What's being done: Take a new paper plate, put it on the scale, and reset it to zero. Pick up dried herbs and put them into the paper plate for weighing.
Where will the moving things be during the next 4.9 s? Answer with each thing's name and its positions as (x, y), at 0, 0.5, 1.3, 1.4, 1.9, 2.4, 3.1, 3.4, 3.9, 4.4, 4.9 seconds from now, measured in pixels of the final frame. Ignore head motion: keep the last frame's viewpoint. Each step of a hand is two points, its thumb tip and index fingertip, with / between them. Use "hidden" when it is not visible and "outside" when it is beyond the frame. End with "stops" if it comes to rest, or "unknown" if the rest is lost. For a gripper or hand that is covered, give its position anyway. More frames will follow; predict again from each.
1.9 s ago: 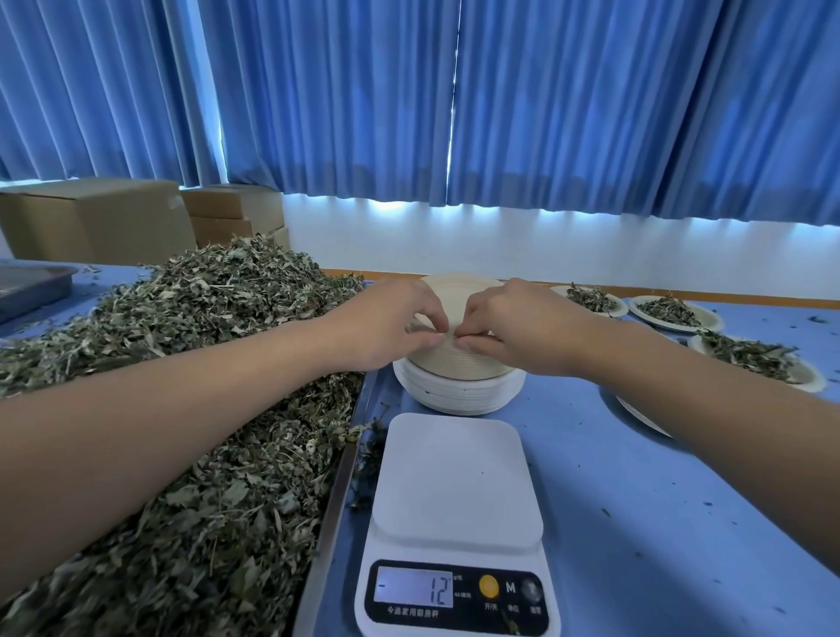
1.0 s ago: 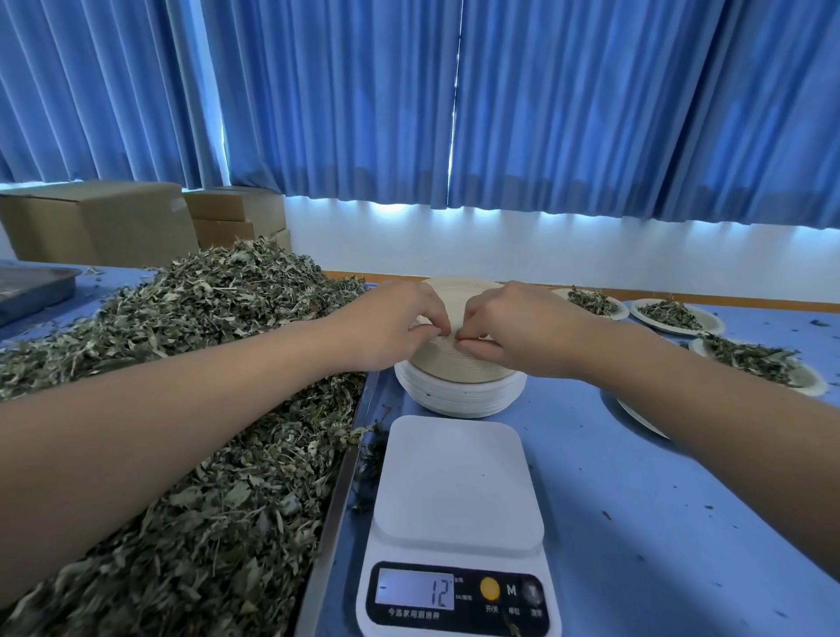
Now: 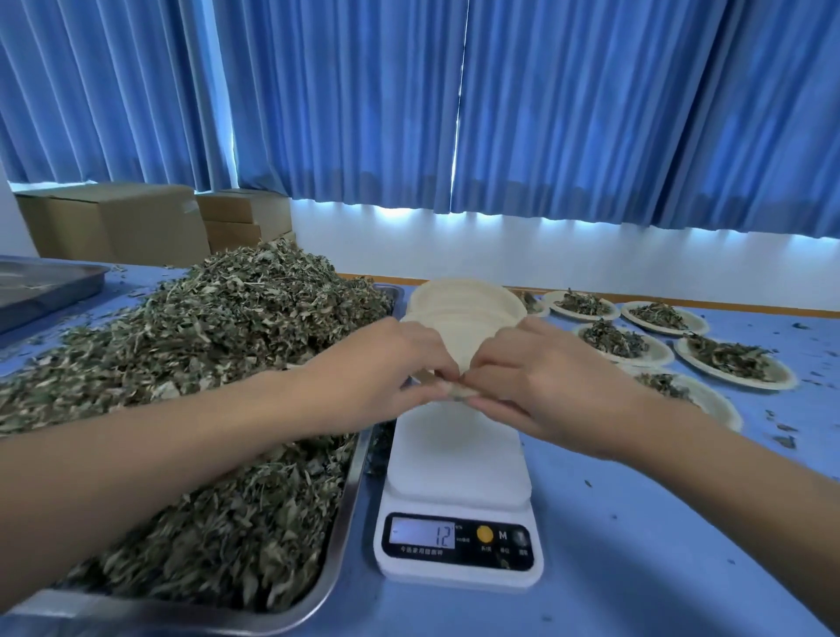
beige paper plate: (459, 352) (447, 437) (457, 440) (457, 440) (457, 440) (457, 440) (457, 440) (457, 440) (457, 440) (457, 440) (468, 445)
handful of dried herbs: hidden hidden (331, 426) (328, 410) (329, 380) (314, 364) (456, 421) (456, 426) (456, 426) (456, 426) (468, 432)
left hand: (452, 390)/(458, 382) (399, 374)/(394, 387) (309, 440)/(321, 410) (308, 425)/(324, 396) (322, 369)/(330, 342) (328, 331)/(343, 310) (452, 411)/(473, 385) (431, 389)/(449, 359) (342, 456)/(347, 420) (362, 382)/(370, 370) (416, 415)/(403, 407)
right hand: (472, 395)/(478, 386) (480, 445)/(471, 440) (551, 401)/(544, 428) (552, 401)/(544, 428) (550, 403)/(540, 431) (548, 405)/(540, 431) (544, 414)/(541, 444) (542, 414)/(538, 445) (542, 414)/(537, 443) (550, 401)/(541, 427) (526, 426)/(526, 413)

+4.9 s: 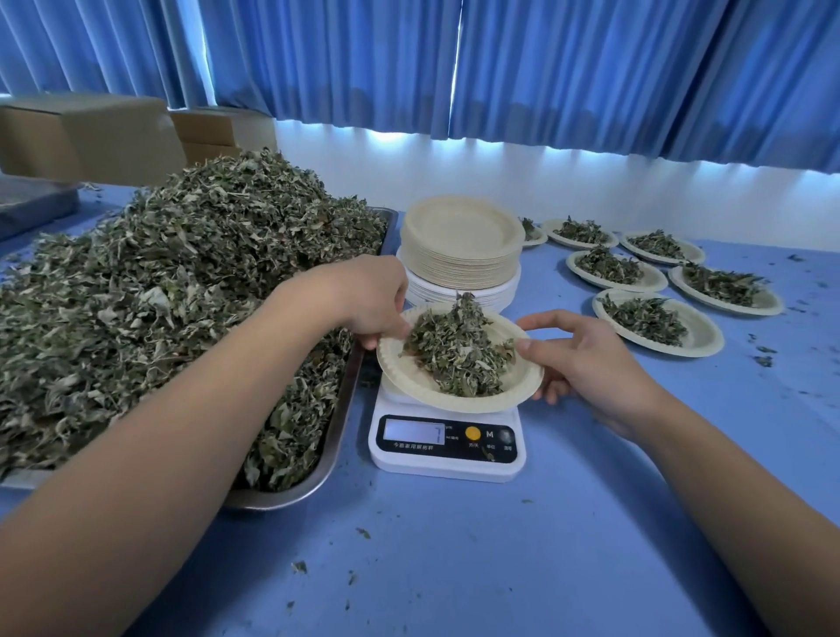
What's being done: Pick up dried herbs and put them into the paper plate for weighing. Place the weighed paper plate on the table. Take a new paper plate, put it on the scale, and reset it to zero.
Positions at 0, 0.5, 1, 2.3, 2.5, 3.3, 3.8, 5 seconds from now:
beige paper plate: (459, 359) (533, 332) (627, 294) (541, 260) (541, 260) (550, 266) stops
handful of dried herbs: (459, 348) (529, 324) (627, 288) (542, 251) (542, 251) (549, 257) (545, 264) (545, 264)
left hand: (409, 331)/(396, 323) (481, 311)/(474, 299) (577, 288)/(580, 302) (538, 266)/(557, 276) (539, 264)/(548, 273) (557, 287)/(568, 294) (584, 217)/(600, 222) (449, 251)/(451, 250)
right hand: (516, 341)/(517, 330) (584, 317)/(582, 324) (684, 299)/(679, 322) (567, 277)/(561, 274) (567, 270)/(564, 272) (601, 264)/(597, 262) (592, 211)/(580, 210) (466, 248)/(468, 262)

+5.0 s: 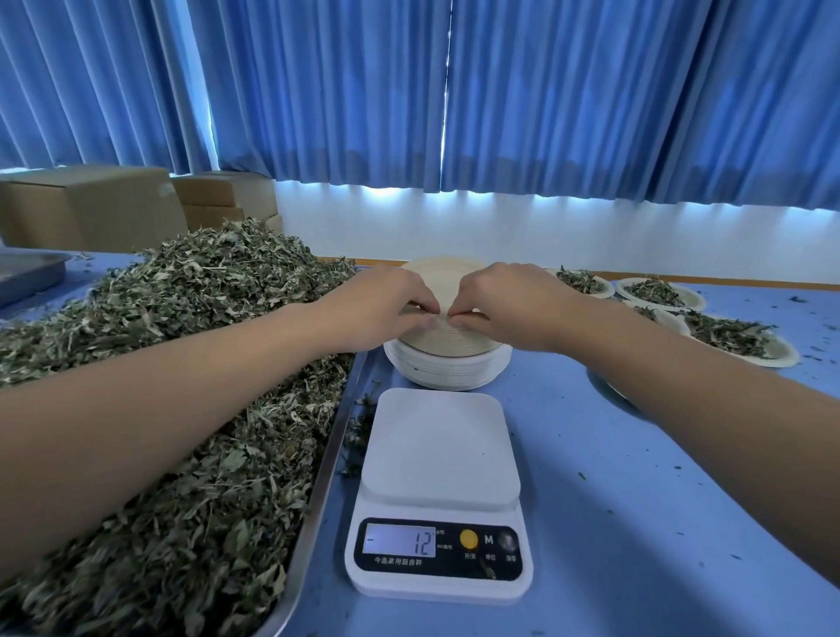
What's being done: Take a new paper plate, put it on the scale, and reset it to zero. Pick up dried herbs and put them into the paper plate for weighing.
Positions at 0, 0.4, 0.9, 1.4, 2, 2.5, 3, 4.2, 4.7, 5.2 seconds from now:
beige paper plate: (444, 286) (444, 287) (450, 272) (443, 325) (439, 426) (447, 421) stops
handful of dried herbs: hidden hidden hidden hidden hidden hidden hidden hidden (303, 423) (301, 375)
left hand: (436, 318)/(439, 315) (439, 316)/(441, 318) (445, 287)/(450, 288) (436, 366)/(442, 367) (381, 360)/(385, 371) (310, 449)/(334, 393) (283, 450)/(323, 384) (281, 409)/(298, 383) (286, 448)/(302, 412) (301, 369)/(317, 343)
right hand: (454, 314)/(457, 327) (450, 312)/(458, 326) (454, 279)/(460, 291) (454, 364)/(451, 359) (502, 404)/(502, 423) (555, 375)/(547, 412) (550, 383)/(545, 414) (517, 534)/(557, 553) (530, 529)/(558, 545) (554, 422)/(553, 445)

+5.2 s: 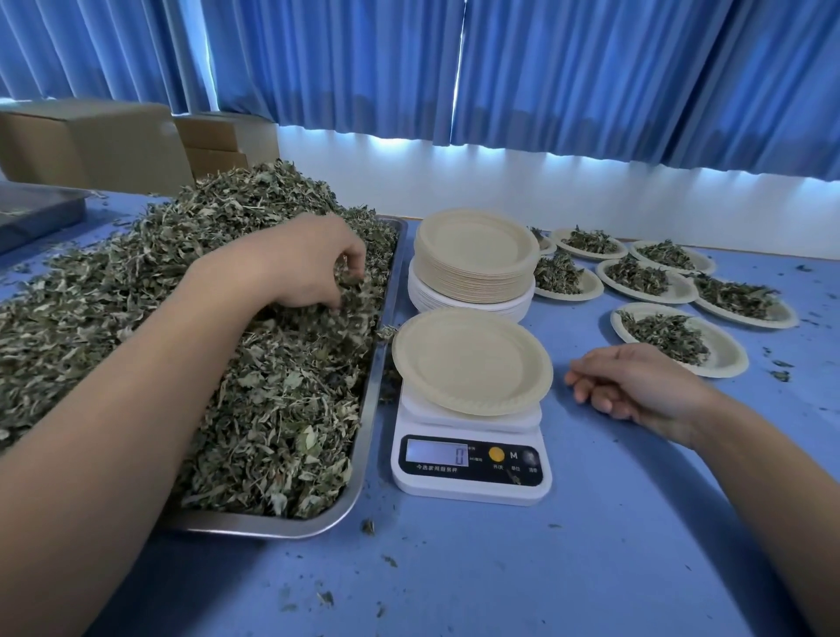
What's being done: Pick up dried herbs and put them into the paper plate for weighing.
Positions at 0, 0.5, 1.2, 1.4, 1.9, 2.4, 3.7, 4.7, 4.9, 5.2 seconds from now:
handful of dried herbs: (335, 315) (466, 351) (466, 358) stops
pinch of dried herbs: hidden hidden hidden (342, 339) (435, 261) hidden hidden hidden hidden hidden
pinch of dried herbs: hidden hidden hidden hidden hidden (359, 347) (380, 298) hidden hidden hidden
left hand: (343, 307)/(358, 283) (468, 318)/(473, 288) (328, 382)/(337, 351) (330, 354)/(342, 334) (445, 290)/(452, 267) (358, 355)/(363, 327) (376, 309)/(386, 278) (400, 320)/(409, 308) (392, 337)/(391, 329) (374, 331)/(380, 324)

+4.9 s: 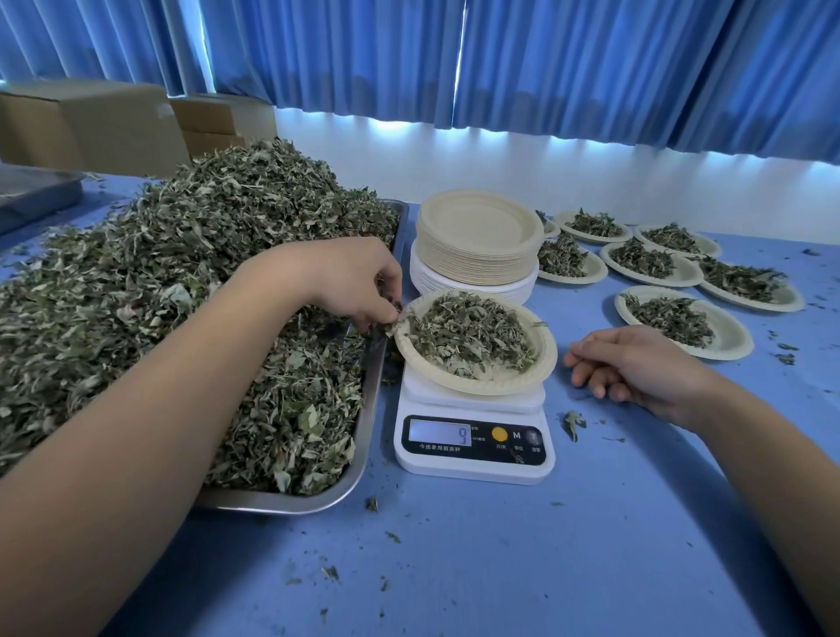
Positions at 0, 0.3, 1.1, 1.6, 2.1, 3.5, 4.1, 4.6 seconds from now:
pinch of dried herbs: hidden hidden hidden hidden (465, 313) (353, 261) hidden hidden
left hand: (394, 318)/(394, 310) (376, 312)/(382, 305) (331, 374)/(343, 346) (433, 280)/(435, 270) (446, 313)/(479, 307) (334, 275)/(350, 268) (434, 315)/(432, 300) (450, 338)/(457, 315)

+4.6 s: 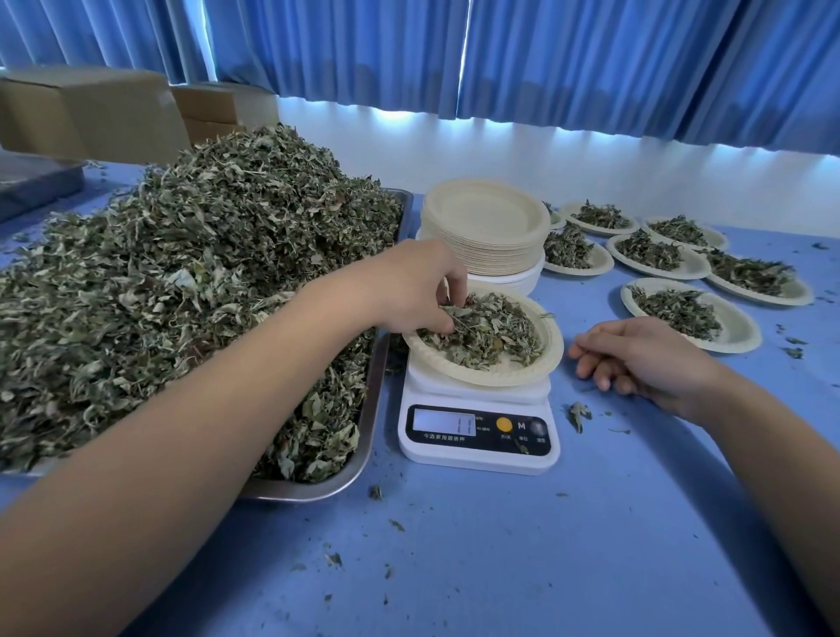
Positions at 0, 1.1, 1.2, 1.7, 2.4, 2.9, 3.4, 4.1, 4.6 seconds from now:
pinch of dried herbs: (453, 315) (454, 243) (458, 245) (371, 211) hidden hidden hidden hidden hidden
pinch of dried herbs: hidden hidden hidden hidden hidden hidden (481, 320) (443, 255) hidden
left hand: (455, 328)/(461, 305) (441, 247)/(452, 230) (444, 250)/(455, 231) (361, 220)/(365, 208) (451, 283)/(456, 266) (470, 311)/(484, 281) (482, 328)/(506, 309) (444, 257)/(453, 244) (361, 274)/(386, 279)

